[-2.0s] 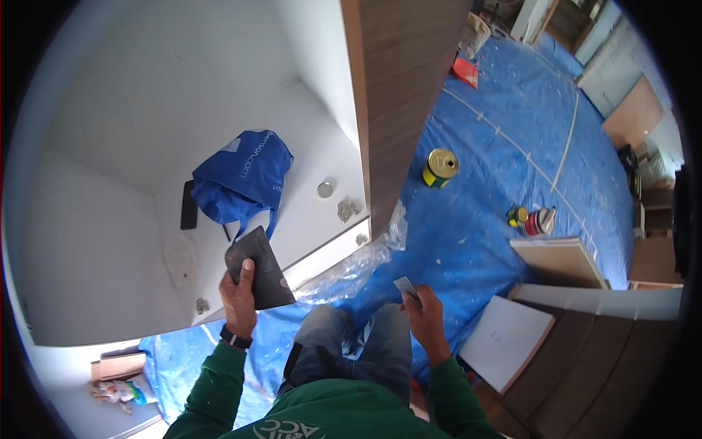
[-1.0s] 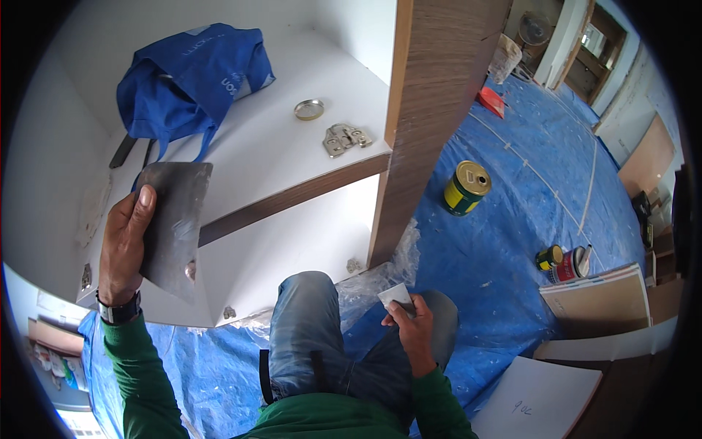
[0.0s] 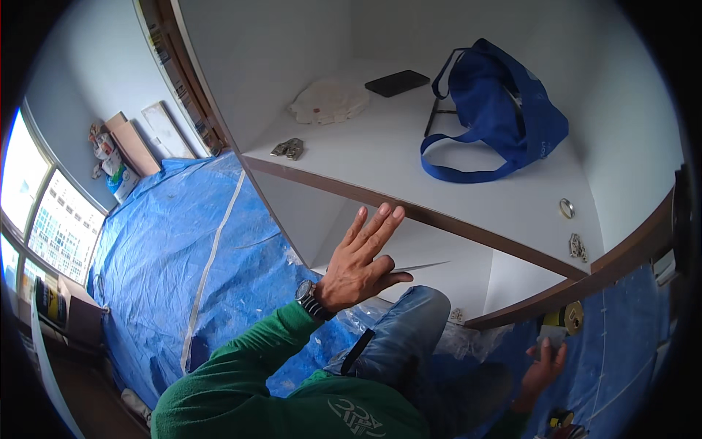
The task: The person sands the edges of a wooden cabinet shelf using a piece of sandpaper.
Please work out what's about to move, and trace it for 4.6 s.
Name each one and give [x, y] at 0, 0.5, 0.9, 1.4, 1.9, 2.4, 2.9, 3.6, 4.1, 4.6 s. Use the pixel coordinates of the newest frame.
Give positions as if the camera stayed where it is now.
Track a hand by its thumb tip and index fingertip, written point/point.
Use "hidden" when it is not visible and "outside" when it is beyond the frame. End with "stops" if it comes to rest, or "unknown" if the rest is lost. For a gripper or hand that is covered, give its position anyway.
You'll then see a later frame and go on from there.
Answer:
large dark metal scraper plate: [417, 267] [380, 235] [305, 220] [240, 229] [217, 171] [244, 192] [238, 187] [213, 174] [220, 191] [229, 189]
small gray scraper blade: [551, 338] [532, 309] [503, 272] [493, 249] [392, 216] [293, 186] [281, 180] [453, 249] [385, 218] [291, 219]
left hand: [407, 280]/[384, 265] [369, 251]/[340, 244] [305, 225]/[289, 221] [203, 222]/[229, 212] [199, 160]/[223, 158] [227, 174]/[252, 184] [221, 169]/[244, 180] [201, 153]/[216, 164] [208, 174]/[221, 174] [214, 177]/[227, 171]

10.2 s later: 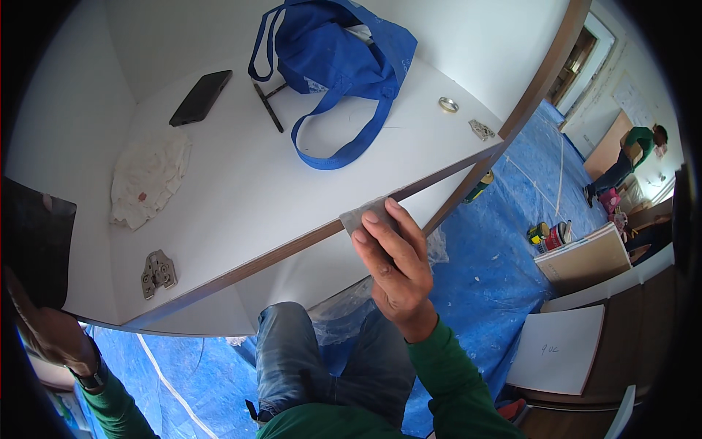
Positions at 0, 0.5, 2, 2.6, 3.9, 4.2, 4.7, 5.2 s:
large dark metal scraper plate: hidden hidden [37, 238] [33, 237] [32, 227] [31, 225] [31, 216] [35, 214]
small gray scraper blade: [367, 222] [359, 233] [321, 253] [428, 205] [327, 242] [314, 310] [328, 263] [315, 257]
right hand: [369, 250]/[357, 233] [359, 258]/[346, 244] [322, 277]/[304, 267] [435, 210]/[432, 204] [327, 235]/[327, 217] [321, 303]/[323, 276] [326, 288]/[309, 275] [322, 279]/[302, 261]

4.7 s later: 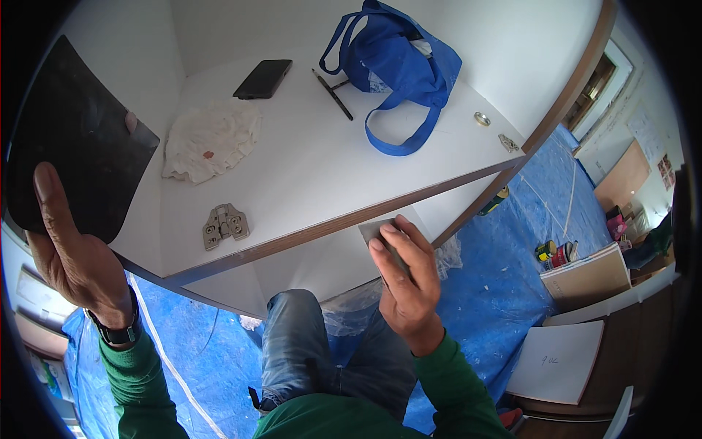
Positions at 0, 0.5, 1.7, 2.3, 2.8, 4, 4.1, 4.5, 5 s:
small gray scraper blade: [388, 233] [375, 228] [359, 233] [345, 236] [334, 238] [308, 259] [304, 255] [303, 254] [294, 259]
left hand: [39, 219]/[45, 162] [47, 224]/[45, 170] [44, 224]/[49, 167] [42, 226]/[52, 163] [44, 223]/[56, 160] [52, 214]/[55, 155] [50, 212]/[56, 155] [50, 214]/[59, 159] [49, 214]/[54, 166]
right hand: [381, 258]/[373, 241] [377, 250]/[366, 230] [350, 254]/[343, 238] [338, 259]/[330, 245] [323, 262]/[317, 250] [299, 275]/[288, 267] [295, 275]/[284, 267] [288, 276]/[280, 265] [288, 279]/[273, 269]

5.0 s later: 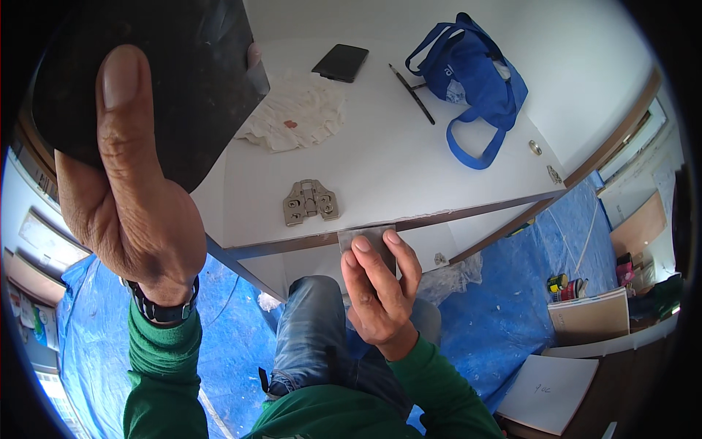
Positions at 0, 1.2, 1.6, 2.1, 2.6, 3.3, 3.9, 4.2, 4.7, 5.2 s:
large dark metal scraper plate: [148, 82] [151, 67] [156, 68] [158, 63] [160, 67] [144, 165] [308, 301] [263, 309] [202, 308] [201, 308]
small gray scraper blade: [367, 248] [460, 234] [380, 243] [491, 234] [430, 228] [359, 282] [371, 341] [398, 297] [495, 221] [331, 253]
left hand: [90, 144]/[112, 85] [80, 140]/[103, 82] [90, 118]/[117, 70] [84, 130]/[116, 76] [107, 96]/[135, 42] [100, 256]/[99, 188] [269, 290]/[291, 273] [201, 301]/[230, 277] [162, 309]/[175, 285] [164, 312]/[169, 285]
right hand: [355, 267]/[346, 255] [467, 244]/[469, 236] [389, 250]/[396, 239] [503, 230]/[507, 216] [435, 216]/[437, 202] [371, 276]/[373, 249] [383, 360]/[378, 345] [408, 319]/[415, 298] [481, 247]/[495, 224] [340, 291]/[334, 262]

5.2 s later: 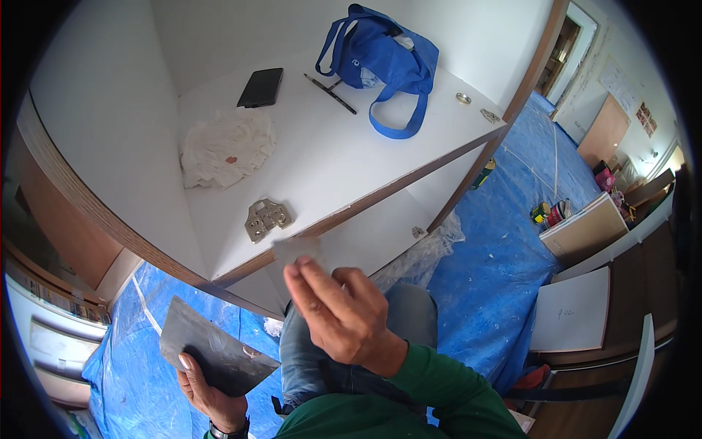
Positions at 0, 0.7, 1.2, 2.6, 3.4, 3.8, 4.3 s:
large dark metal scraper plate: [213, 349] [207, 354] [199, 350] [220, 354] [206, 340] [195, 345] [235, 344]
small gray scraper blade: [298, 256] [433, 186] [381, 198] [368, 211] [296, 334] [278, 346] [271, 310]
left hand: [183, 363]/[178, 338] [172, 363]/[181, 344] [193, 357]/[183, 341] [183, 368]/[194, 345] [210, 346]/[194, 322] [202, 355]/[174, 332] [196, 340]/[221, 314]
right hand: [320, 286]/[303, 262] [438, 191]/[435, 185] [393, 207]/[393, 197] [378, 187]/[375, 180] [314, 351]/[290, 345] [303, 366]/[282, 357] [279, 322]/[255, 313]

